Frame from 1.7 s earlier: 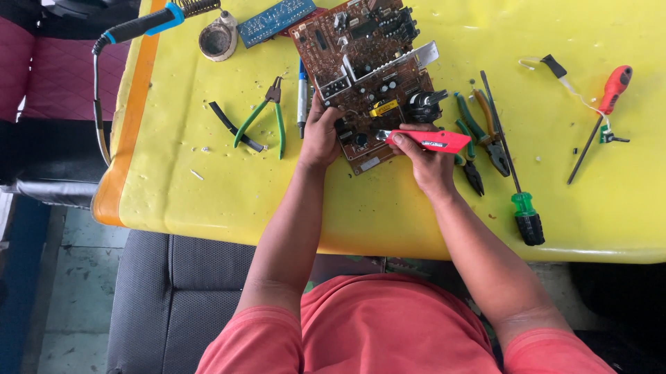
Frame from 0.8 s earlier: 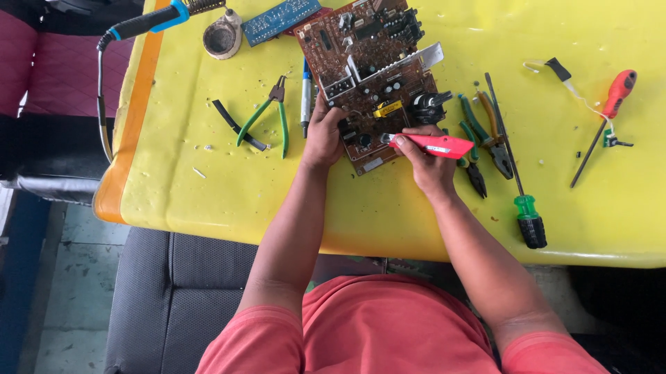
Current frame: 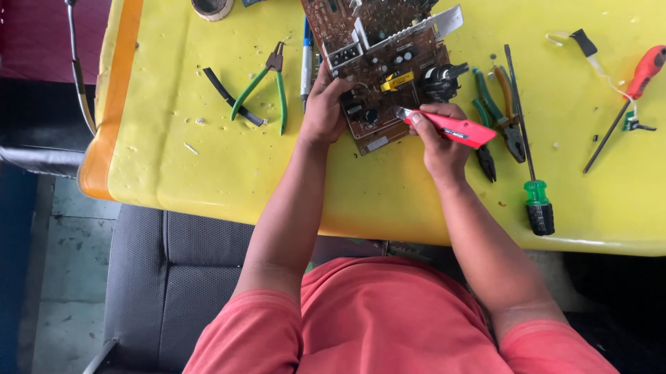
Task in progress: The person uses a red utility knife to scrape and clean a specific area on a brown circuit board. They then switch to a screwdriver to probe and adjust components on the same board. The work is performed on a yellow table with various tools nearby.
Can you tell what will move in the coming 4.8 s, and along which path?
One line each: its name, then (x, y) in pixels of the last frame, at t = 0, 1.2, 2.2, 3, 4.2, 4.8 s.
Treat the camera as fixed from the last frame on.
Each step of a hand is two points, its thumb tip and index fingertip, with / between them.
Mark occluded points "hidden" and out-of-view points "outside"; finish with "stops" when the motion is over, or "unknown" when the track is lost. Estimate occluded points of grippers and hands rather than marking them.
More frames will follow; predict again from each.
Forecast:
large brown circuit board: (379, 42) (388, 34) (391, 30) stops
left hand: (352, 81)/(346, 50) (357, 75)/(355, 41) (358, 64)/(347, 8) stops

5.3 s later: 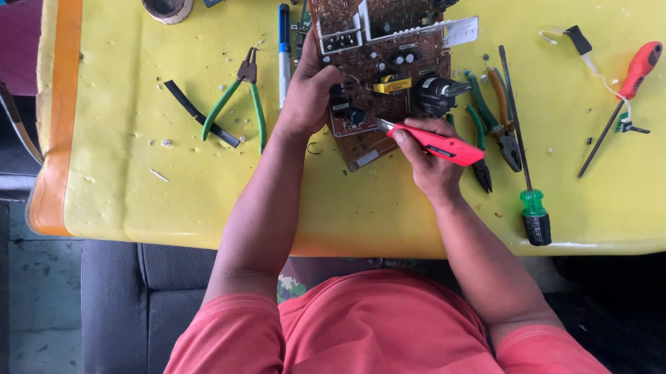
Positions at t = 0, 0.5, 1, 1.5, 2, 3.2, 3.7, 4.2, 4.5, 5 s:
red utility knife: (434, 143) (436, 143) (439, 141) (436, 145) (413, 141) (410, 148) (409, 142) (409, 144) (415, 147) (427, 160)
right hand: (401, 134)/(408, 125) (404, 133)/(413, 126) (406, 132)/(415, 124) (404, 134)/(414, 124) (384, 127)/(389, 112) (381, 132)/(377, 123) (382, 129)/(378, 117) (380, 133)/(376, 120) (389, 137)/(384, 126) (400, 150)/(396, 140)

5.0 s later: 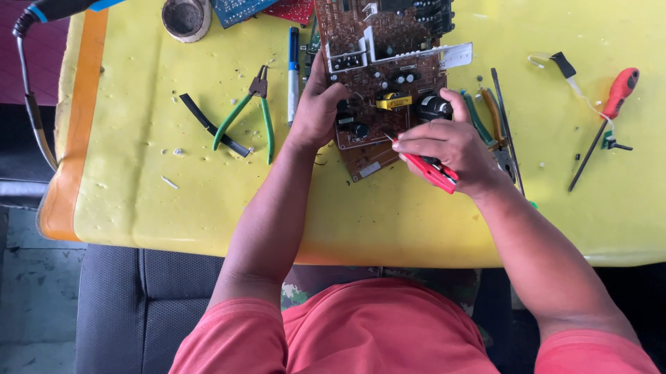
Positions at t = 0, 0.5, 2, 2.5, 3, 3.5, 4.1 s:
red utility knife: (427, 169) (432, 166) (445, 127) (423, 125) (426, 126) (431, 122) (640, 98)
left hand: (349, 94)/(341, 37) (348, 95)/(341, 36) (351, 101)/(349, 74) (351, 102)/(348, 73) (353, 103)/(351, 72) (353, 100)/(352, 69) (351, 94)/(353, 58)
right hand: (401, 160)/(398, 151) (405, 156)/(405, 149) (422, 113)/(422, 98) (415, 111)/(405, 100) (409, 116)/(399, 104) (408, 111)/(403, 101) (598, 87)/(603, 73)

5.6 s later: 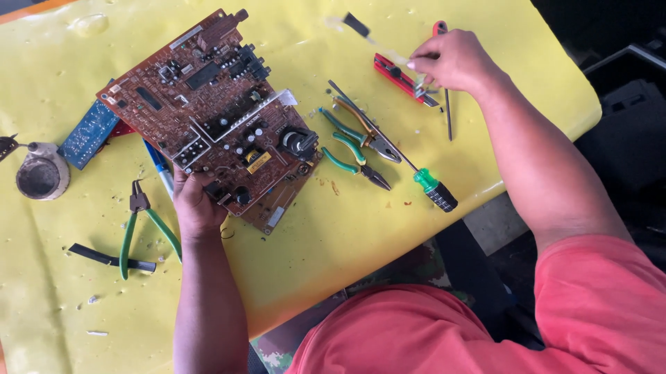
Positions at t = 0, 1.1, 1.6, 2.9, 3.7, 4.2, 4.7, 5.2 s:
red-handled screwdriver: (444, 77) (363, 126) (291, 164) (315, 165) (308, 172) (305, 169) stops
white cable with small green board: (393, 57) (152, 191) stops
right hand: (410, 67)/(411, 63) (315, 128)/(298, 118) (242, 156)/(236, 152) (258, 152)/(251, 149) (250, 154)/(245, 151) stops

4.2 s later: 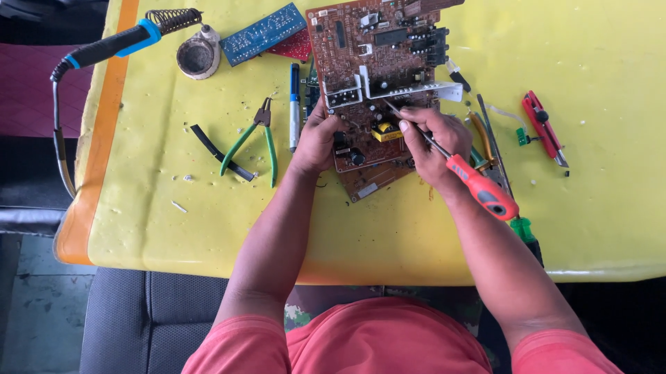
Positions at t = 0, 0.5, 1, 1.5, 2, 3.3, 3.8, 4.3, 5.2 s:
red-handled screwdriver: (452, 160) (459, 158) (459, 159) (464, 152) (461, 153) (485, 139) (482, 136) (483, 139) (467, 139)
left hand: (347, 125)/(344, 96) (347, 125)/(345, 95) (346, 125)/(343, 96) (345, 126)/(344, 97) (347, 125)/(345, 97) (344, 125)/(343, 99) (342, 124)/(342, 96) (343, 122)/(344, 93) (368, 105)/(358, 67)
right hand: (404, 122)/(401, 116) (408, 119)/(404, 115) (404, 121)/(399, 115) (408, 121)/(402, 119) (406, 121)/(401, 118) (416, 127)/(410, 121) (415, 126)/(410, 117) (418, 124)/(414, 120) (416, 106)/(415, 103)

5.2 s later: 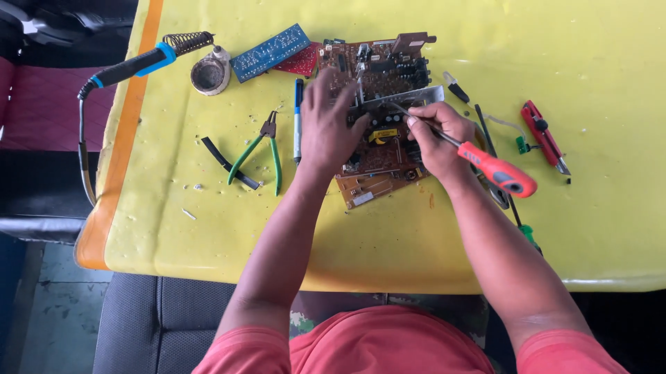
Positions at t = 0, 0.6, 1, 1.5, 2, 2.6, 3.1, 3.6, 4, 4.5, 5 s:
red-handled screwdriver: (462, 148) (454, 149) (448, 153) (451, 152) (452, 146) (451, 147) stops
left hand: (368, 117)/(357, 82) (374, 121)/(370, 121) (368, 128)/(372, 118) (369, 127)/(374, 117) (373, 122)/(374, 115) (374, 120)/(371, 116) (379, 118)/(374, 116) (374, 119)/(374, 113) (364, 128)/(372, 118) (364, 120)/(374, 114) (365, 129)/(372, 123)

